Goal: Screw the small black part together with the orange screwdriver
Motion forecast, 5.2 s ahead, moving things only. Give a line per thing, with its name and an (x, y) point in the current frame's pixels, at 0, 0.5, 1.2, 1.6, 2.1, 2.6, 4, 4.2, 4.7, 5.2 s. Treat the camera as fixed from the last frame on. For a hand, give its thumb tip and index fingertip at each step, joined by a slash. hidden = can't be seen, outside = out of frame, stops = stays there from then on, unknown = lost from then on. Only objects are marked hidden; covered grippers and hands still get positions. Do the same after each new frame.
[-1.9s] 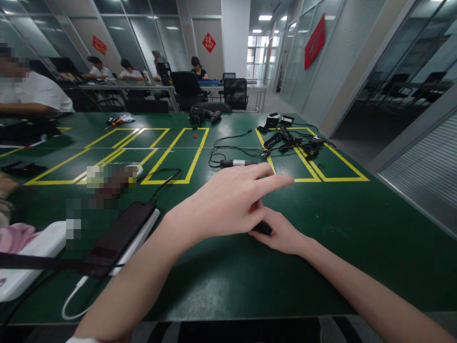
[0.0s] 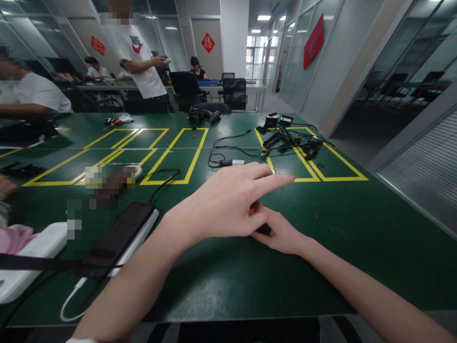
left hand: (258, 199)/(291, 182) (259, 201)/(288, 184) (259, 200)/(289, 183) (261, 199)/(287, 189) (260, 203)/(288, 192) (263, 199)/(287, 190) (262, 197)/(288, 188) (264, 199)/(288, 188) (263, 196)/(288, 186) (261, 195)/(289, 182)

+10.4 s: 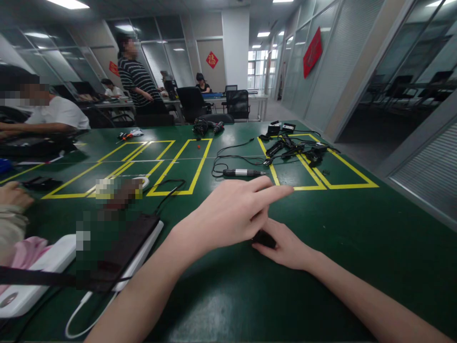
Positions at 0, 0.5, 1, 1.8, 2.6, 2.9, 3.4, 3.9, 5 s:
left hand: (261, 207)/(290, 193) (261, 208)/(291, 194) (264, 210)/(291, 196) (260, 206)/(283, 198) (260, 210)/(289, 195) (261, 211)/(288, 197) (262, 211)/(287, 196) (262, 208)/(290, 191) (263, 208)/(290, 194)

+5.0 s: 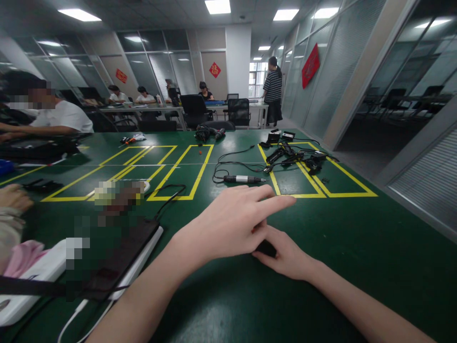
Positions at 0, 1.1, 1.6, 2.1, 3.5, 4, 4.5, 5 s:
orange-handled screwdriver: hidden hidden hidden (256, 227) (242, 209) (221, 256) (215, 277) (215, 276)
small black plastic housing: (266, 249) (267, 249) (267, 249) (268, 249) (267, 245) (273, 239) (266, 234) (277, 256)
round metal part with black shaft: hidden hidden hidden hidden (256, 242) (266, 231) (284, 224) (333, 188)
left hand: (264, 216)/(291, 203) (263, 215)/(288, 204) (262, 217)/(290, 203) (262, 218)/(289, 203) (243, 190)/(270, 170) (232, 237)/(247, 226) (233, 249)/(250, 241) (234, 249)/(249, 243)
right hand: (256, 254)/(249, 239) (256, 253)/(249, 240) (256, 255)/(250, 237) (257, 255)/(251, 232) (258, 255)/(250, 220) (277, 251)/(260, 209) (286, 231)/(274, 208) (332, 188)/(335, 187)

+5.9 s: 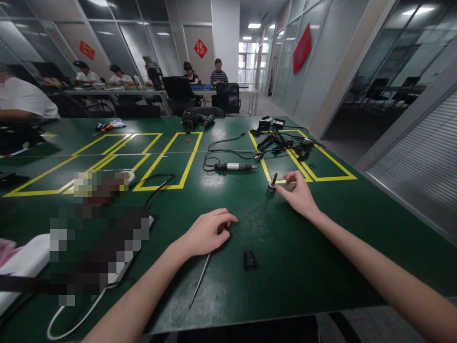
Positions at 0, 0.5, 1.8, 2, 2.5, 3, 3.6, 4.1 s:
orange-handled screwdriver: (208, 257) (204, 253) stops
small black plastic housing: (250, 260) (239, 257) (361, 201) (360, 200) stops
round metal part with black shaft: (272, 186) (272, 186) (272, 186) (272, 186) (270, 203) (353, 201) stops
left hand: (225, 230)/(238, 225) (220, 226)/(228, 224) (216, 220)/(215, 222) (215, 218)/(214, 220) (219, 219)/(217, 221) (217, 218)/(218, 214) stops
right hand: (275, 187)/(284, 183) (231, 266)/(241, 249) (359, 195)/(368, 198) (320, 187)/(323, 185) (265, 210)/(261, 200) (346, 201)/(349, 181) (227, 215)/(225, 214) (290, 202)/(285, 203)

